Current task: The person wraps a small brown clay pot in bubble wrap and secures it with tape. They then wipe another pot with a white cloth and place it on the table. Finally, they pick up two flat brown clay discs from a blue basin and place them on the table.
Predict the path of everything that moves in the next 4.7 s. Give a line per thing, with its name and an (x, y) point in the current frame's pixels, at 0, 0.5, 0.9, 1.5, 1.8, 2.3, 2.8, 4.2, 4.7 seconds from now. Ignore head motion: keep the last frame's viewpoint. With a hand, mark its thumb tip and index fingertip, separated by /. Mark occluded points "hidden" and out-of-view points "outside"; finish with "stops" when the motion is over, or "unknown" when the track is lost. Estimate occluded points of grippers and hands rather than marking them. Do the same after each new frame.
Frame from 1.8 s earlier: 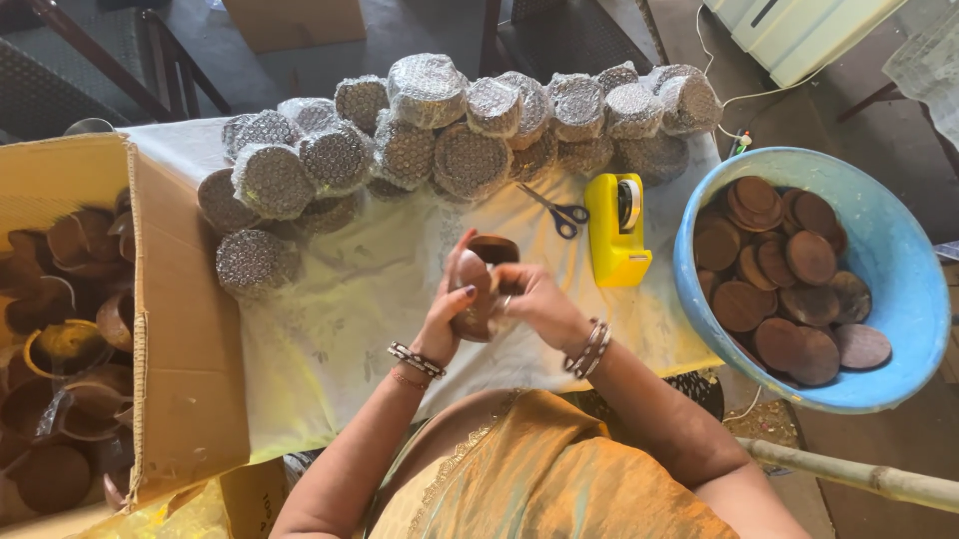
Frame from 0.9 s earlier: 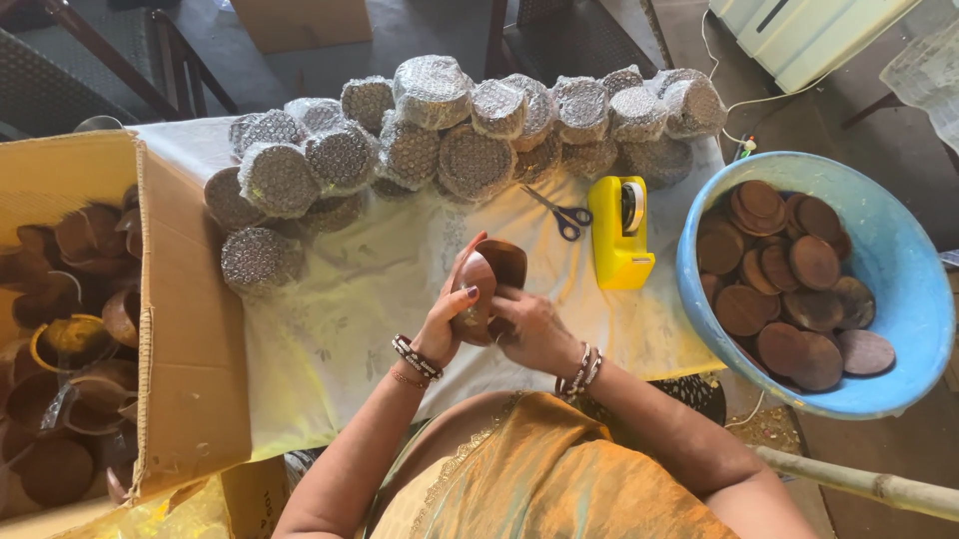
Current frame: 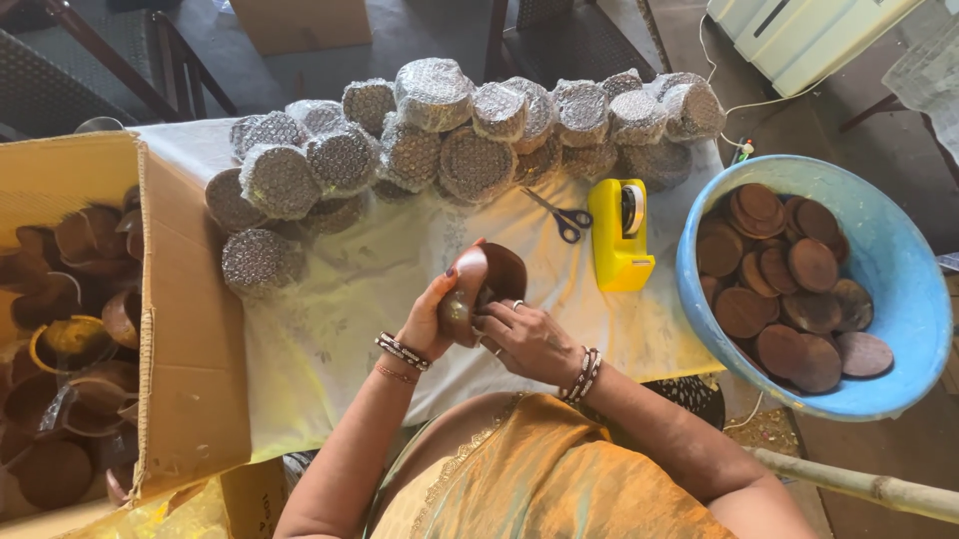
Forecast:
small white cloth: (482, 304) (475, 324) (467, 316) (486, 323) (485, 325) (489, 305) (494, 279) (496, 324) (523, 258)
left hand: (448, 269)/(478, 250) (449, 271)/(488, 270) (457, 278)/(481, 280) (479, 289)/(492, 243) (485, 293)/(492, 245) (483, 289)/(494, 249) (476, 281)/(492, 259) (489, 302)/(500, 263) (482, 286)/(493, 250)
right hand: (484, 341)/(478, 324) (487, 339)/(474, 321) (489, 316)/(485, 301) (495, 322)/(481, 306) (500, 323)/(486, 314) (519, 298)/(502, 292) (517, 292)/(512, 273) (502, 333)/(491, 319) (532, 264)/(538, 248)

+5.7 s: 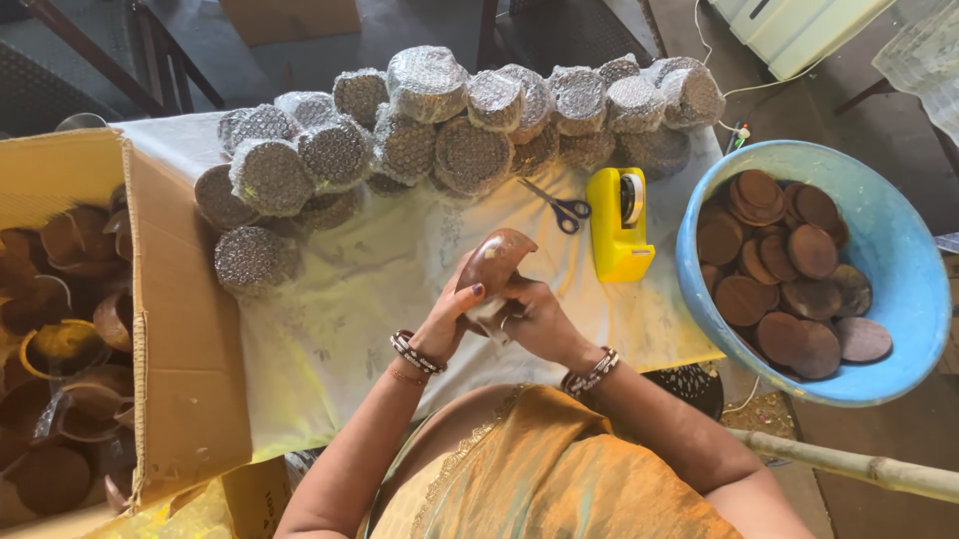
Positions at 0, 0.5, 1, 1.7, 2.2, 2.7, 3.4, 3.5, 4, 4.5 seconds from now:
small white cloth: (489, 314) (507, 307) (529, 299) (487, 306) (491, 286) (501, 274) (497, 280) (512, 262) (497, 269) (497, 299)
left hand: (475, 282)/(494, 248) (482, 284)/(492, 245) (504, 324)/(493, 243) (452, 276)/(486, 258) (462, 280)/(495, 268) (472, 293)/(488, 253) (478, 293)/(499, 254) (476, 282)/(494, 252) (481, 283)/(496, 247) (465, 274)/(474, 236)
right hand: (491, 313)/(482, 295) (502, 312)/(488, 304) (522, 275)/(503, 257) (512, 314)/(478, 267) (502, 295)/(480, 263) (498, 291)/(498, 264) (500, 310)/(484, 298) (510, 273)/(499, 261) (514, 295)/(504, 258) (499, 310)/(492, 290)

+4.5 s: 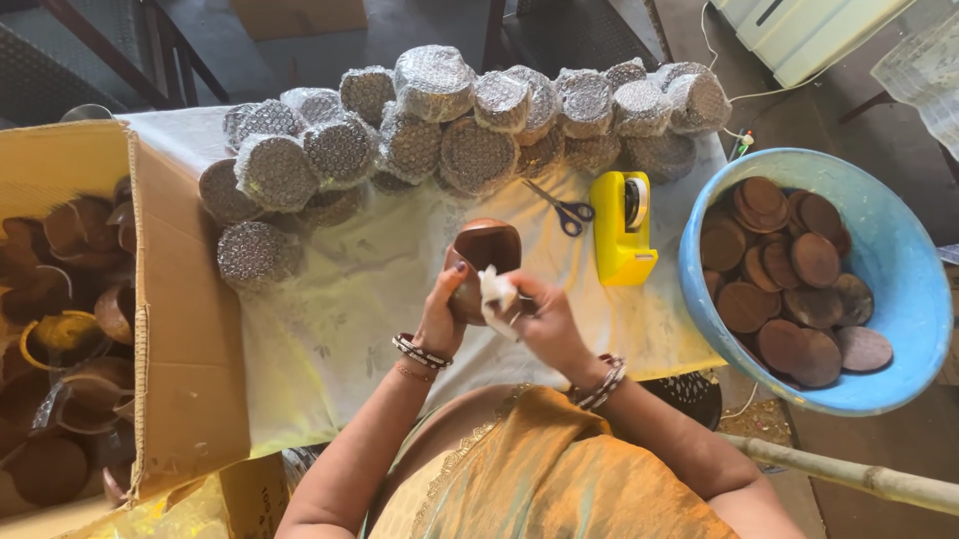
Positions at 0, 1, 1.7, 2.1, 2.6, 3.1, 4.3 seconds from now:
small brown clay pot: (484, 269) (471, 278) (508, 278) (509, 279) (515, 267) stops
small white cloth: (498, 298) (530, 283) (581, 301) (580, 301) (573, 306) (570, 304) (585, 322)
left hand: (466, 273)/(475, 235) (442, 264)/(455, 267) (469, 276)/(467, 259) (489, 301)/(466, 271) (465, 341)/(446, 307) (463, 362)/(445, 329) (427, 312)/(411, 283)
right hand: (499, 310)/(493, 289) (544, 292)/(538, 276) (580, 304)/(584, 295) (580, 306)/(585, 298) (580, 310)/(583, 303) (578, 308)/(579, 303) (597, 330)/(601, 310)

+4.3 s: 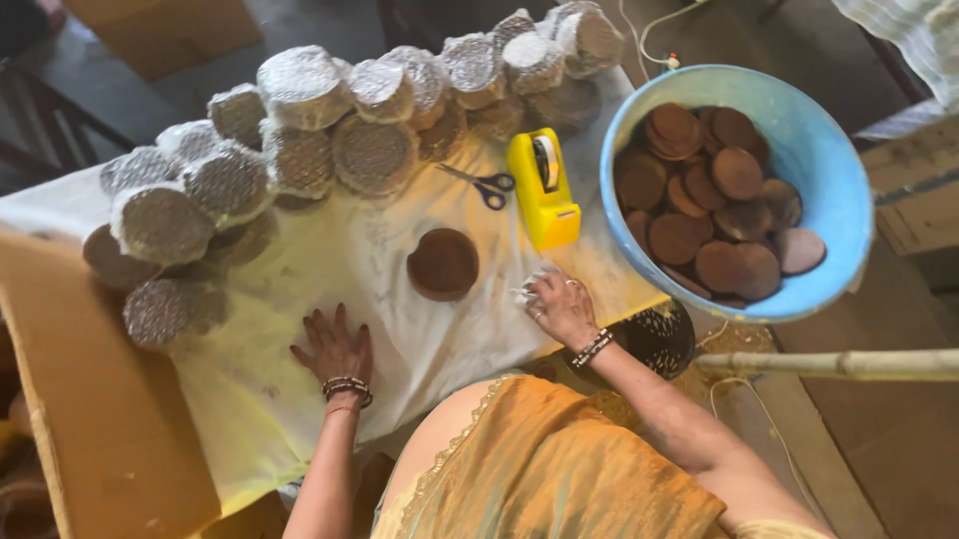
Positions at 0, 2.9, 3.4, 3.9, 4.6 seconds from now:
flat brown clay disc: (679, 238) (679, 238) (679, 238) (666, 211) (438, 248)

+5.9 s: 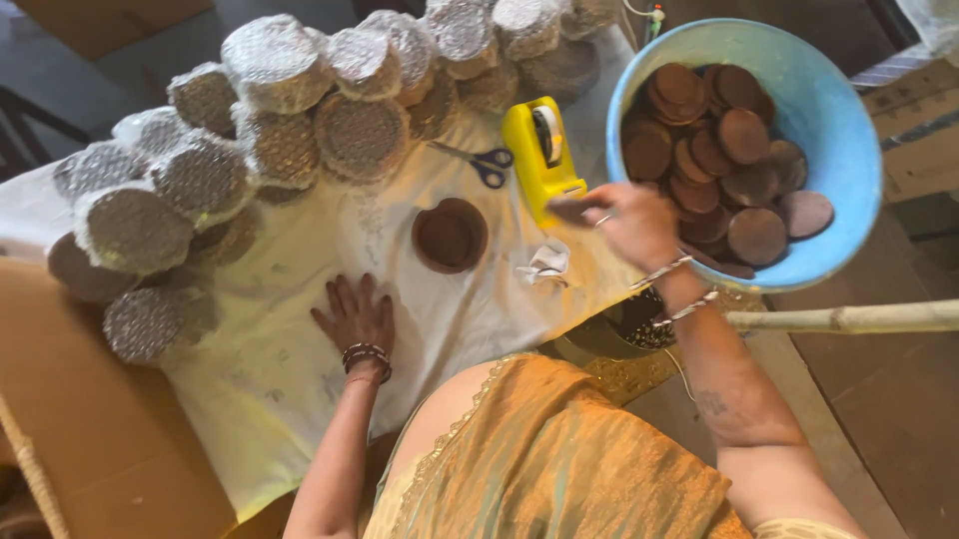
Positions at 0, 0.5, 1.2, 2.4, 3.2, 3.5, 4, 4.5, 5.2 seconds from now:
flat brown clay disc: (571, 208) (446, 234) stops
flat brown clay disc: (676, 91) (676, 91) (676, 91) (676, 91) (676, 91) (676, 91) (676, 91) (670, 77) (726, 152)
left hand: (383, 300)/(362, 277) (381, 301)/(361, 279) (380, 299)/(361, 277) (382, 299)/(362, 277) (383, 298)/(363, 277) (384, 298)/(364, 276) (386, 298)/(365, 276) (386, 298)/(367, 276) (387, 275)/(369, 256)
right hand: (593, 206)/(597, 190) (487, 253)/(486, 245) (667, 213)/(698, 174) (672, 162)/(706, 140) (734, 182)/(733, 176) (716, 162)/(734, 149) (650, 112)/(679, 68) (665, 102)/(674, 86) (740, 152)/(751, 129)

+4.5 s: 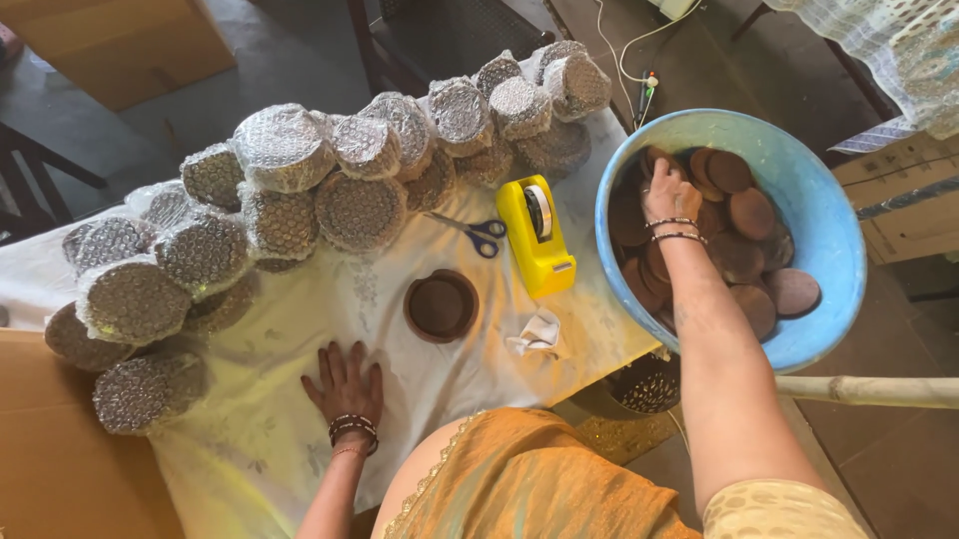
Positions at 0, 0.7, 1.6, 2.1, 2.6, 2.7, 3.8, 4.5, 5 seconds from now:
flat brown clay disc: (439, 305) (439, 305) (447, 308) (422, 311) (354, 355) stops
flat brown clay disc: (656, 165) (712, 243) (550, 330) (523, 337) (425, 319) (426, 314) (425, 315) (448, 314) (479, 288)
left hand: (374, 368)/(355, 346) (376, 347)/(359, 327) (447, 334)/(425, 282) (422, 325)/(408, 314) (341, 352)/(335, 351) (342, 352)/(335, 350) (343, 354)/(338, 353) (345, 355)/(339, 353) (423, 331)/(419, 310)
right hand: (654, 181)/(662, 167) (724, 243)/(735, 221) (572, 327)/(567, 314) (540, 332)/(535, 318) (455, 338)/(449, 324) (457, 343)/(449, 331) (443, 339)/(411, 291) (449, 301)/(453, 292) (490, 281)/(498, 273)

